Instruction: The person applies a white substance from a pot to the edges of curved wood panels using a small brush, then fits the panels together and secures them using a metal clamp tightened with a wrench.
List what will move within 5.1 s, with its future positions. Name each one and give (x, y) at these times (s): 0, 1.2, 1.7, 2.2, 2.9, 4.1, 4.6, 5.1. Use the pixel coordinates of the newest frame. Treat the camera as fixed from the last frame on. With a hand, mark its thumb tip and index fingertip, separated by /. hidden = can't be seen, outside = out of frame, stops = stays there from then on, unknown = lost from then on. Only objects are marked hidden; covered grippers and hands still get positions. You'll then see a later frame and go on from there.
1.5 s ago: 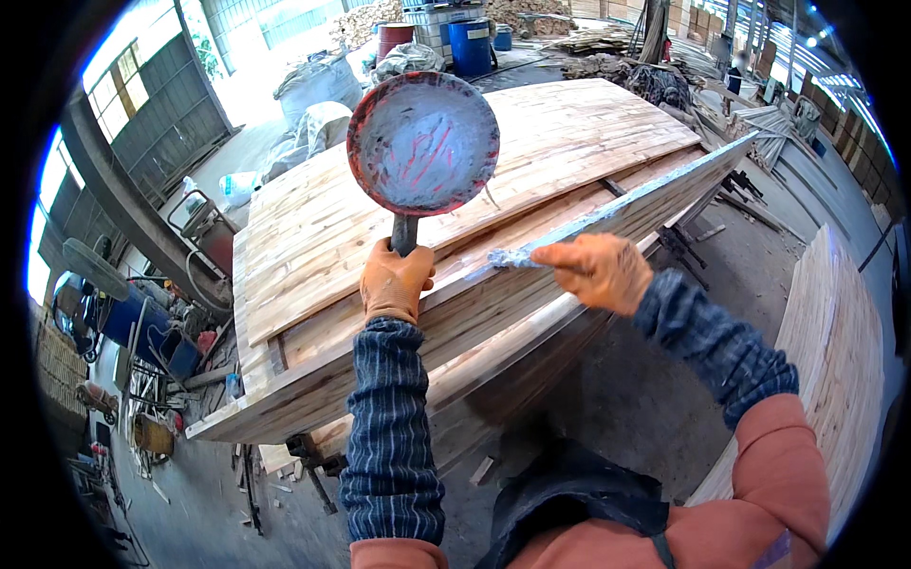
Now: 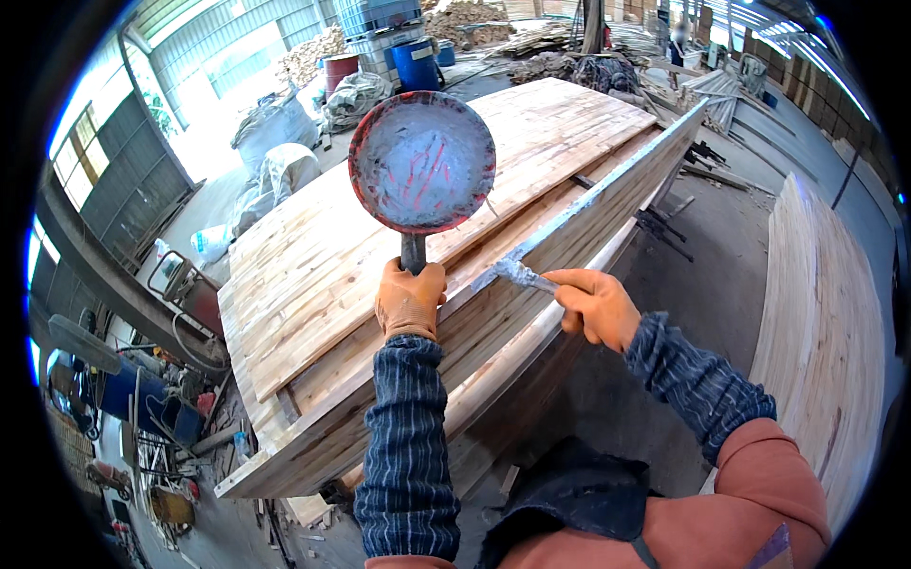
red glue pot with black handle: (421, 165) (242, 267) (238, 282) (230, 285) (237, 285) (274, 266) (276, 274) (276, 279)
small glue brush: (532, 279) (564, 249) (523, 280) (545, 267) (494, 271) hidden hidden hidden
left hand: (434, 269)/(423, 273) (278, 369)/(274, 369) (270, 381)/(267, 381) (268, 384)/(264, 382) (267, 382)/(265, 383) (285, 378)/(281, 373) (284, 386)/(280, 377) (288, 395)/(280, 384)
right hand: (564, 294)/(549, 283) (588, 262)/(575, 253) (549, 312)/(533, 275) (575, 292)/(557, 257) (522, 295)/(509, 260) (293, 285)/(271, 263) (335, 287)/(333, 265) (299, 352)/(302, 328)

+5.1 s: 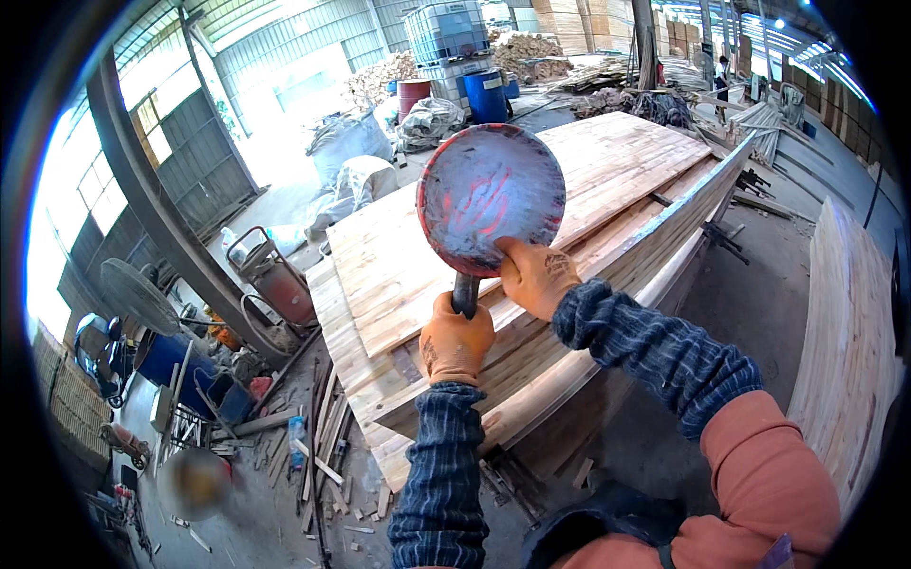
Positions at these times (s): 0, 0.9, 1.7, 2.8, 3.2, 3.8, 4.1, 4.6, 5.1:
red glue pot with black handle: (490, 202) (478, 210) (475, 208) (471, 207) (469, 202) (402, 225) (396, 230) (423, 225) (427, 229)
small glue brush: hidden (476, 251) (634, 261) (637, 246) (585, 287) (545, 314) (521, 331) hidden hidden
left hand: (477, 305)/(460, 301) (469, 311)/(456, 312) (469, 307)/(460, 311) (467, 303)/(456, 308) (474, 302)/(462, 305) (419, 324)/(408, 325) (419, 325)/(410, 331) (425, 333)/(408, 332) (423, 338)/(407, 331)
right hand: (507, 259)/(504, 245) (490, 256)/(505, 277) (666, 288)/(648, 257) (653, 272)/(644, 251) (612, 324)/(599, 289) (579, 353)/(561, 316) (554, 368)/(540, 335) (493, 225)/(492, 213) (460, 258)/(453, 241)

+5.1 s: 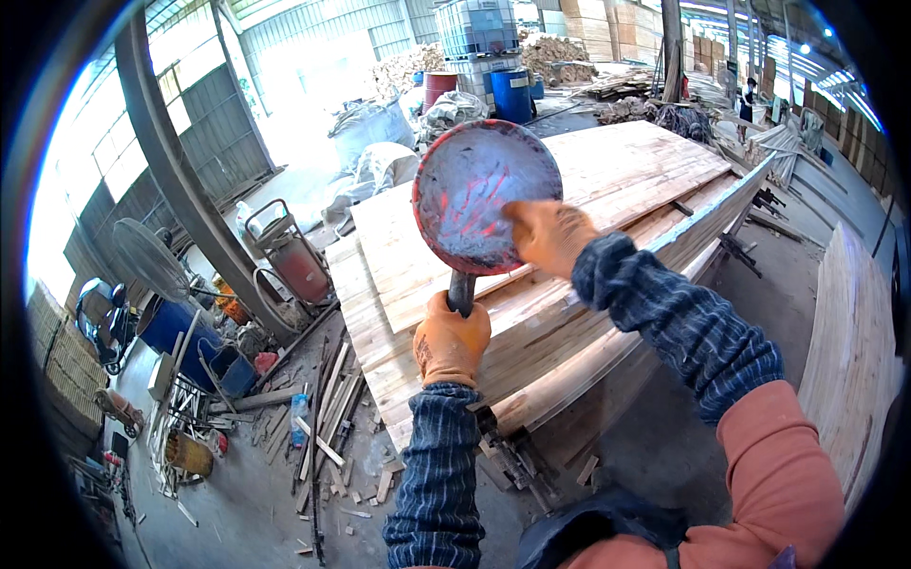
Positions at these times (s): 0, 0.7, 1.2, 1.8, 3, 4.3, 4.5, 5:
red glue pot with black handle: (485, 199) (484, 203) (475, 204) (469, 200) (455, 199) (349, 244) (346, 240) (352, 234)
small glue brush: hidden hidden (516, 238) (606, 293) (573, 305) (460, 351) (538, 316) (568, 339)
left hand: (472, 304)/(453, 298) (475, 309)/(457, 308) (471, 306)/(458, 309) (467, 299)/(457, 304) (463, 293)/(450, 300) (418, 319)/(406, 323) (415, 311)/(407, 316) (412, 311)/(402, 314)
right hand: (519, 228)/(510, 213) (497, 258)/(492, 261) (531, 239)/(520, 251) (639, 317)/(621, 286) (607, 341)/(589, 312) (496, 392)/(476, 356) (558, 354)/(553, 316) (578, 368)/(572, 347)

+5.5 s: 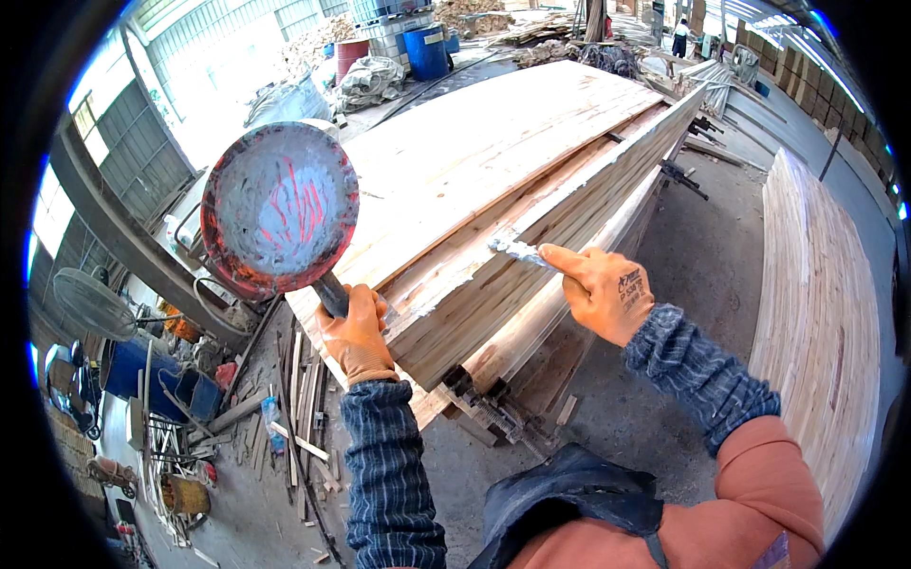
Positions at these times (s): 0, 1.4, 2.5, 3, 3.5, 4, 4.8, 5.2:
red glue pot with black handle: (280, 209) (274, 216) (304, 193) (319, 190) (323, 184) (349, 178) stops
small glue brush: (528, 255) (516, 251) (481, 282) (351, 194) hidden hidden hidden hidden
left hand: (362, 283)/(351, 289) (355, 287)/(345, 292) (365, 283)/(355, 289) (369, 287)/(357, 293) (378, 283)/(364, 279) (382, 280)/(371, 276) (377, 286)/(360, 276) (379, 281)/(358, 277)
right hand: (572, 278)/(554, 247) (539, 272)/(535, 254) (509, 299)/(497, 275) (386, 196)/(378, 190) (305, 228)/(303, 215) (375, 227)/(374, 225) (361, 247)/(367, 242) (336, 230)/(332, 244)

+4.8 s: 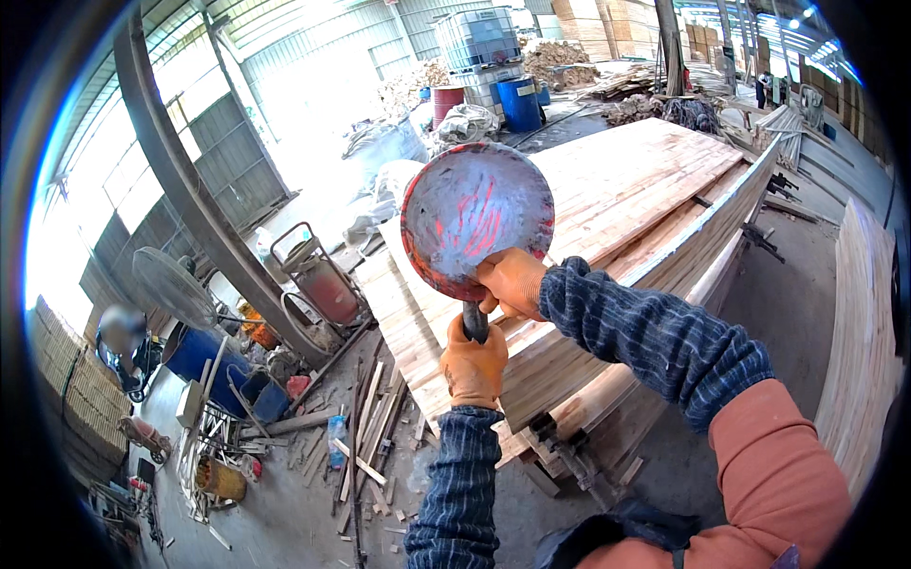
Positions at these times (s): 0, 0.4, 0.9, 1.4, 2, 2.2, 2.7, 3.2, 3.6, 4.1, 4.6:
red glue pot with black handle: (477, 223) (478, 225) (486, 221) (468, 221) (423, 235) (413, 239) (407, 243) (390, 265) (383, 296) (379, 306) (377, 304)
small glue brush: hidden hidden (457, 272) (556, 292) (582, 330) (547, 353) (597, 318) (553, 350) (526, 358) stops
left hand: (489, 328)/(474, 317) (493, 324)/(471, 317) (501, 324)/(475, 312) (492, 321)/(482, 313) (481, 317)/(470, 314) (483, 314)/(472, 312) (482, 313)/(472, 314) (474, 314)/(467, 315) (471, 327)/(464, 329) (468, 332)/(458, 335) (468, 333)/(459, 335)
right hand: (478, 291)/(482, 287) (461, 273)/(454, 284) (463, 257)/(452, 269) (581, 300)/(556, 297) (610, 351)/(597, 323) (578, 376)/(562, 346) (616, 333)/(609, 317) (578, 370)/(572, 344) (554, 381)/(543, 354) (563, 382)/(544, 354) (566, 376)/(544, 352)

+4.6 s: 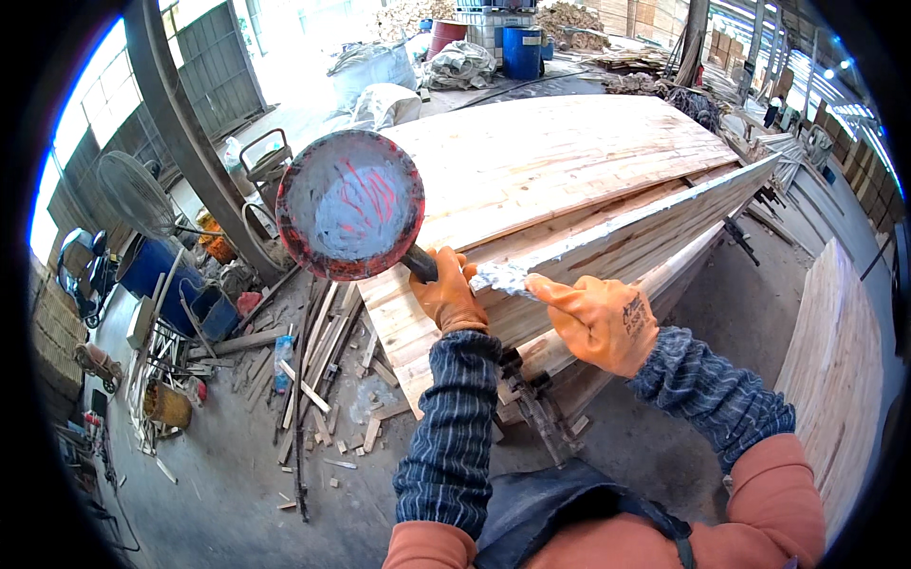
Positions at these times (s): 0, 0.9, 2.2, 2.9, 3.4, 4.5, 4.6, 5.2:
small glue brush: (515, 286) (526, 264) (493, 289) (572, 270) (577, 281) (640, 260) (642, 258) (645, 235)
right hand: (555, 306)/(536, 275) (558, 273)/(543, 259) (536, 311)/(515, 278) (601, 293)/(591, 269) (608, 299)/(594, 274) (664, 268)/(639, 267) (665, 264)/(641, 264) (669, 241)/(653, 243)

